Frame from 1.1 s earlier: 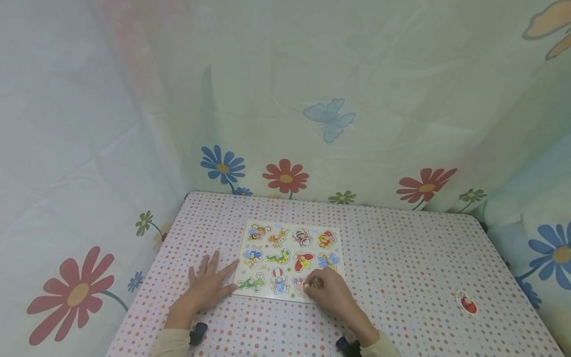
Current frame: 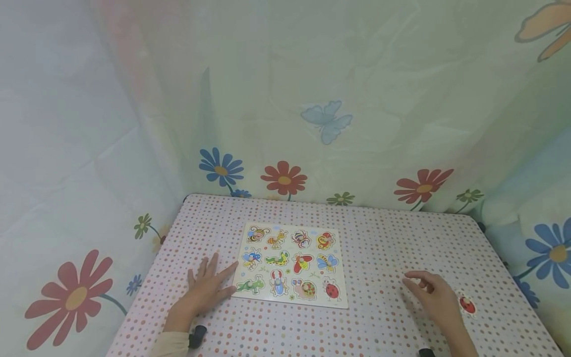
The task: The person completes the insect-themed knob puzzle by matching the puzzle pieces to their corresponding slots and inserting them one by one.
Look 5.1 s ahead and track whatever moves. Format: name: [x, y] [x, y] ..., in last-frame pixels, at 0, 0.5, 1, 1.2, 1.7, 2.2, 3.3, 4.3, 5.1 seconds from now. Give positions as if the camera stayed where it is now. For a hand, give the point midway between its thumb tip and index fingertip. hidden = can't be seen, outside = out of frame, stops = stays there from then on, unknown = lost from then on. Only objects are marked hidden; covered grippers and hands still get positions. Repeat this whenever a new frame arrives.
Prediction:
red ladybug puzzle piece: [467, 303] [467, 303] [464, 302] [464, 302] [464, 302] [461, 301] [397, 284] [346, 285] [331, 288]
right hand: [418, 277] [480, 290] [487, 304] [483, 306] [481, 305] [480, 304] [412, 281] [357, 281] [344, 285]

